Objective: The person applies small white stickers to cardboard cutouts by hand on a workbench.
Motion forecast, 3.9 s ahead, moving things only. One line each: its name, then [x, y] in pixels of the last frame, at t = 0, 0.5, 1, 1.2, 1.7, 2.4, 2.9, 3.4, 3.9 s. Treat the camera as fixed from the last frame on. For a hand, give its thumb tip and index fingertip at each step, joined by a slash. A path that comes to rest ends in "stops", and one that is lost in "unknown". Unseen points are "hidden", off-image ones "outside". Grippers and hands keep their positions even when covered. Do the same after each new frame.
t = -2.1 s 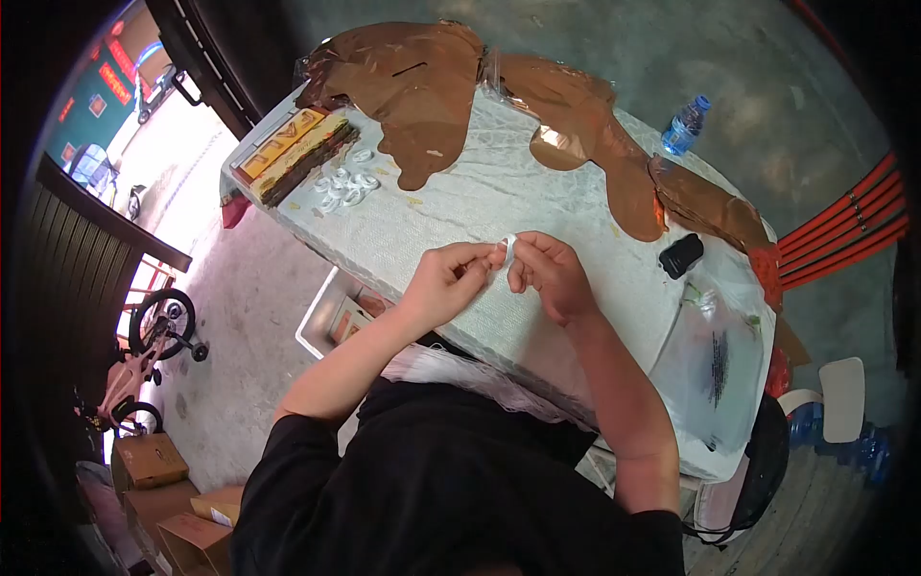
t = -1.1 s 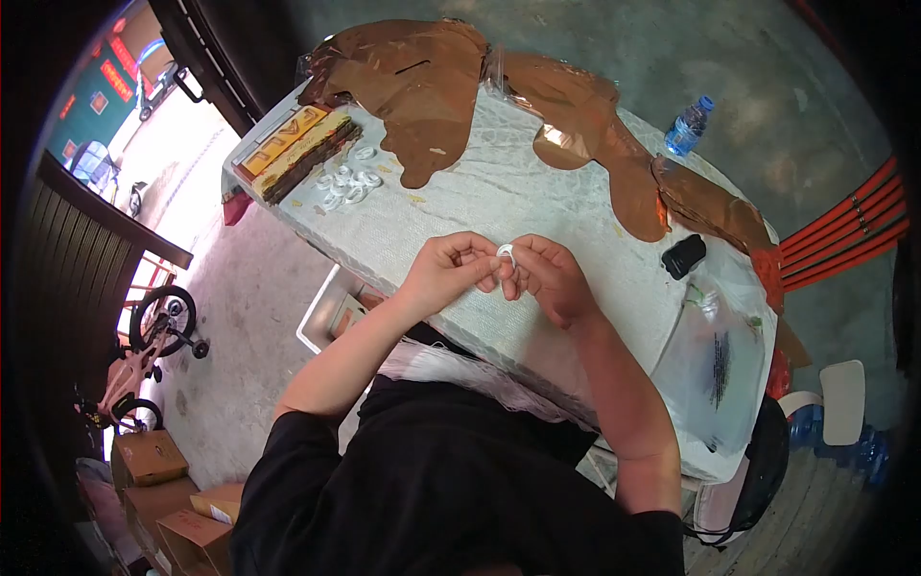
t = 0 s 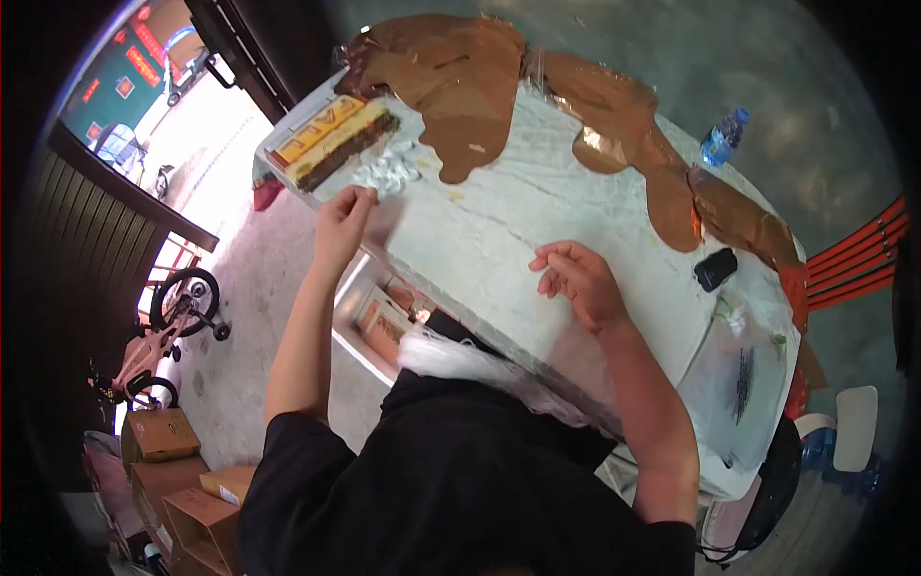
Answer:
white string: hidden hidden hidden hidden hidden hidden [498, 320] [656, 207] [570, 144]
left hand: [366, 193]/[369, 199] [459, 339]/[460, 334] [466, 337]/[467, 336] [471, 314]/[467, 316] [472, 347]/[474, 342] [482, 343]/[483, 344] [493, 315]/[492, 317] [519, 270]/[531, 276] [257, 161]/[265, 175]
right hand: [555, 256]/[541, 255] [553, 259]/[539, 259] [515, 306]/[505, 304] [494, 340]/[484, 339] [526, 295]/[516, 295] [527, 299]/[518, 297] [496, 334]/[494, 342] [758, 167]/[738, 176] [876, 287]/[866, 288]

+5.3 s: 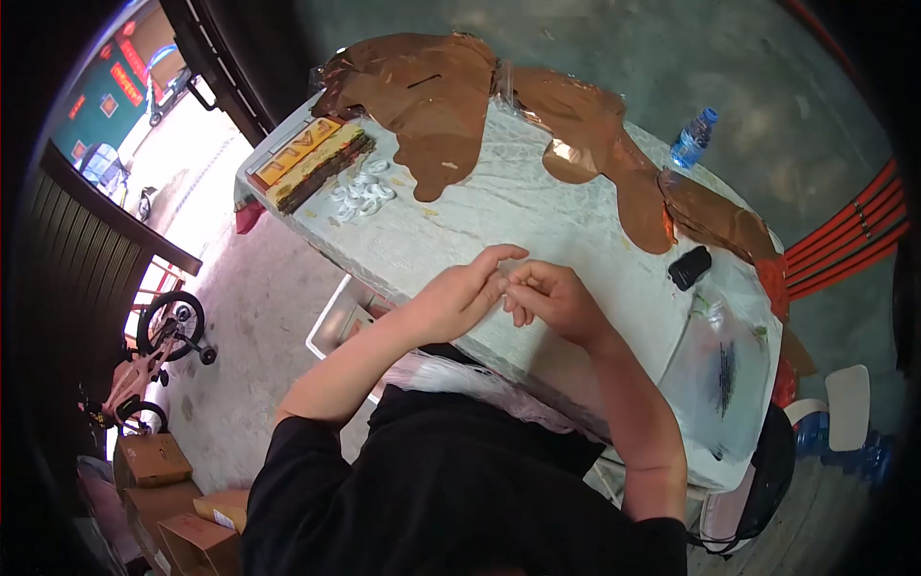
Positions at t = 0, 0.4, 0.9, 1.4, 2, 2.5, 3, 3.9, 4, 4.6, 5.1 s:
white string: [507, 279] [521, 275] [516, 302] [519, 283] [505, 255] [560, 257] [538, 265] [540, 254] [539, 258] [525, 270] [521, 274]
left hand: [509, 284]/[522, 254] [518, 278]/[525, 282] [518, 275]/[514, 291] [502, 248]/[504, 260] [476, 216]/[477, 230] [507, 288]/[500, 291] [528, 279]/[524, 279] [519, 266]/[516, 275] [530, 294]/[520, 304] [518, 252]/[518, 267] [514, 249]/[511, 260]
right hand: [512, 288]/[512, 297] [539, 261]/[531, 267] [522, 318]/[522, 326] [528, 299]/[520, 309] [517, 291]/[510, 302] [586, 236]/[566, 227] [540, 260]/[526, 264] [549, 261]/[525, 262] [552, 251]/[531, 252] [539, 280]/[519, 268] [535, 292]/[511, 288]

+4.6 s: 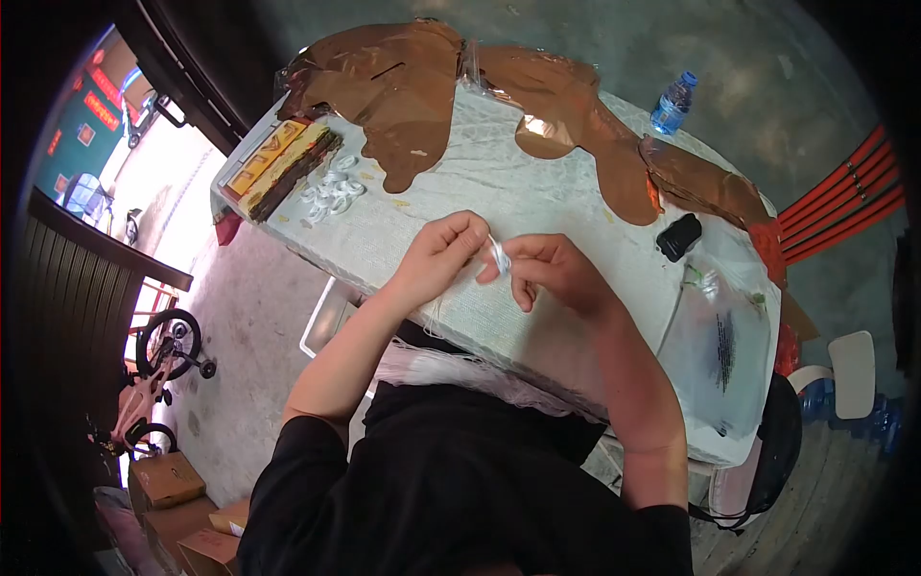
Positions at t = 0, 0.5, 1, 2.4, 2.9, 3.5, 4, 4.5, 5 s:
white string: [498, 255] [493, 259] [499, 250] [501, 249] [499, 260] [496, 250] [358, 206] hidden hidden
left hand: [488, 236]/[490, 252] [483, 233]/[482, 245] [484, 234]/[486, 244] [482, 242]/[493, 225] [494, 264]/[492, 259] [487, 248]/[485, 249] [348, 202]/[348, 204] [299, 206]/[301, 198] [291, 221]/[289, 209]
right hand: [514, 264]/[493, 252] [510, 277]/[485, 275] [510, 259]/[489, 256] [506, 262]/[495, 259] [501, 275]/[497, 268] [511, 244]/[521, 235] [507, 245]/[506, 244] [500, 256]/[498, 256] [498, 259]/[498, 258]

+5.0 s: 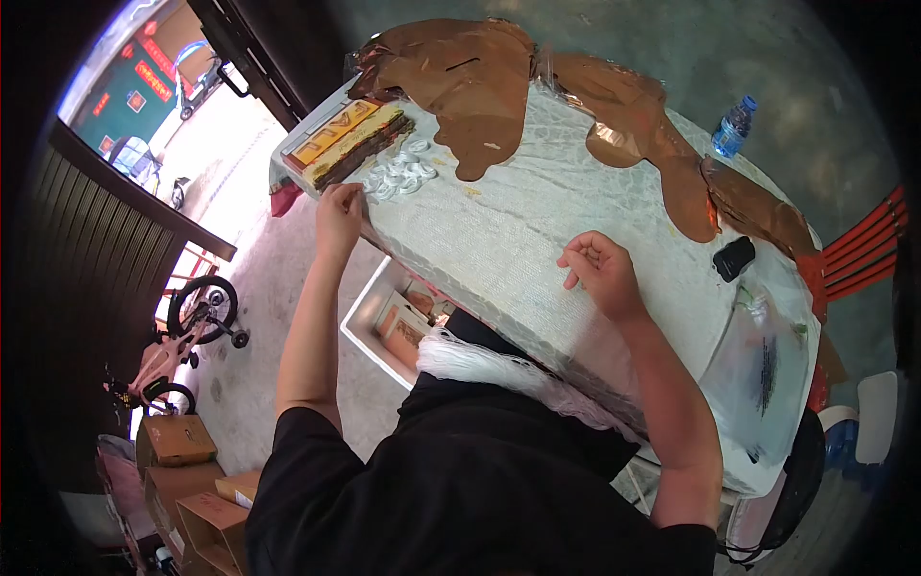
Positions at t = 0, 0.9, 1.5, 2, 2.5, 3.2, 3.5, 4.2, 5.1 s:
white string: hidden hidden hidden [489, 345] [504, 310] [672, 194] [507, 152] [439, 268] [548, 281]
left hand: [358, 195]/[357, 183] [478, 343]/[483, 341] [482, 349]/[483, 347] [475, 334]/[474, 333] [490, 304]/[486, 304] [452, 211]/[455, 238] [249, 179]/[252, 188] [217, 209]/[218, 215] [543, 282]/[549, 263]
right hand: [569, 256]/[569, 255] [568, 256]/[567, 257] [566, 259]/[565, 259] [565, 259]/[565, 260] [539, 292]/[536, 295] [750, 192]/[741, 181] [755, 202]/[746, 194] [685, 275]/[675, 276] [555, 284]/[552, 295]

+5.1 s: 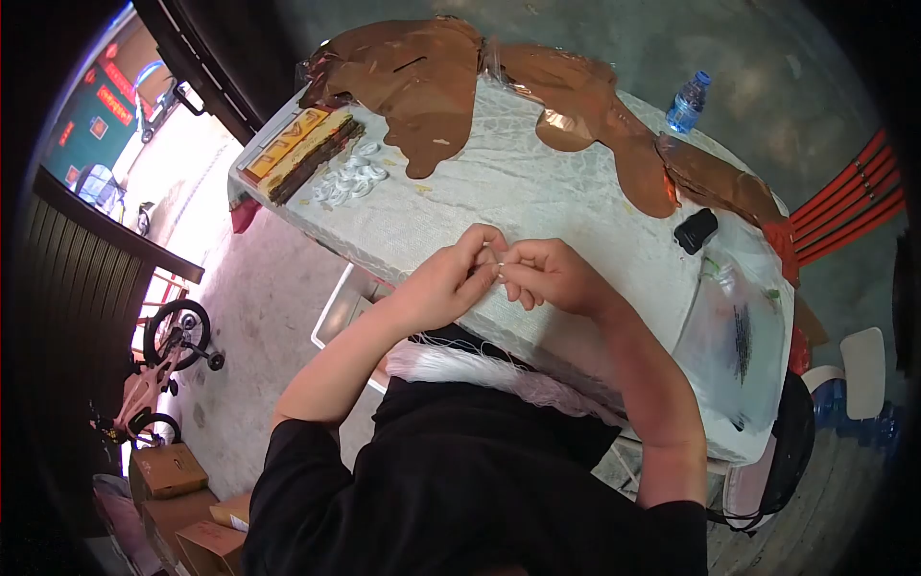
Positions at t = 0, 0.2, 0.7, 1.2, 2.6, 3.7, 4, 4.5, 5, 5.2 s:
white string: [501, 269] [520, 240] [521, 246] [516, 263] [514, 234] [517, 244] [512, 249] [412, 203] [328, 169] hidden
left hand: [495, 270]/[500, 250] [502, 258]/[502, 262] [514, 271]/[512, 281] [507, 245]/[507, 259] [516, 260]/[513, 264] [504, 254]/[510, 243] [502, 258]/[502, 251] [400, 204]/[403, 209] [320, 167]/[318, 168] [309, 189]/[309, 189]
right hand: [509, 271]/[506, 283] [535, 231]/[525, 248] [535, 236]/[521, 246] [530, 254]/[519, 269] [527, 242]/[511, 243] [528, 244]/[516, 256] [523, 246]/[513, 258] [530, 235]/[517, 235] [524, 243]/[513, 244] [523, 244]/[513, 245]

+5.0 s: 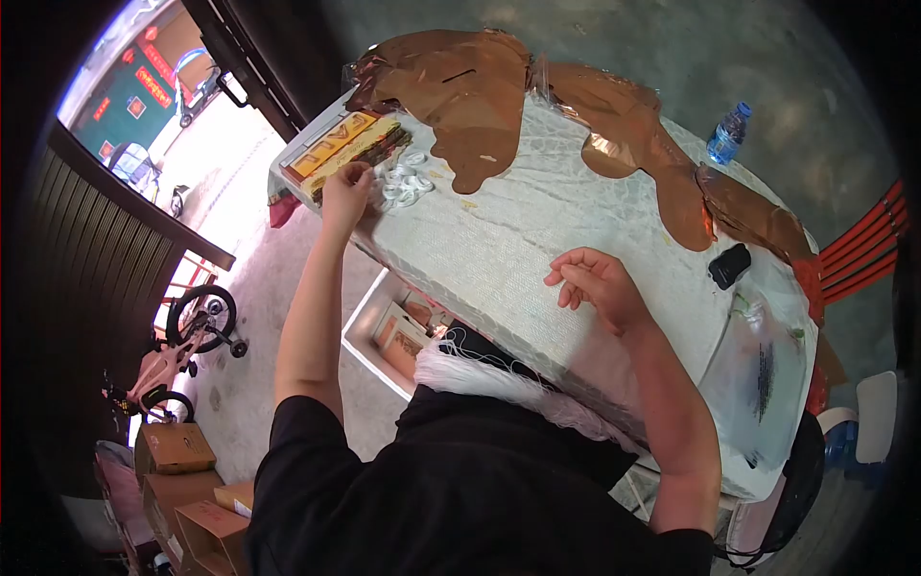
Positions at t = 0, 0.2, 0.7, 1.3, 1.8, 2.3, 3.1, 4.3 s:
white string: hidden hidden hidden [481, 315] [631, 232] [563, 165] [492, 269] [611, 247]
left hand: [366, 172]/[364, 173] [355, 195]/[354, 194] [459, 336]/[461, 328] [467, 316]/[465, 316] [542, 312]/[552, 326] [266, 199]/[272, 209] [385, 221]/[407, 221] [608, 232]/[600, 247]
right hand: [566, 270]/[555, 269] [566, 270]/[555, 270] [563, 271]/[553, 271] [520, 326]/[507, 324] [690, 184]/[670, 177] [840, 237]/[835, 226] [596, 280]/[592, 289] [621, 257]/[608, 262]

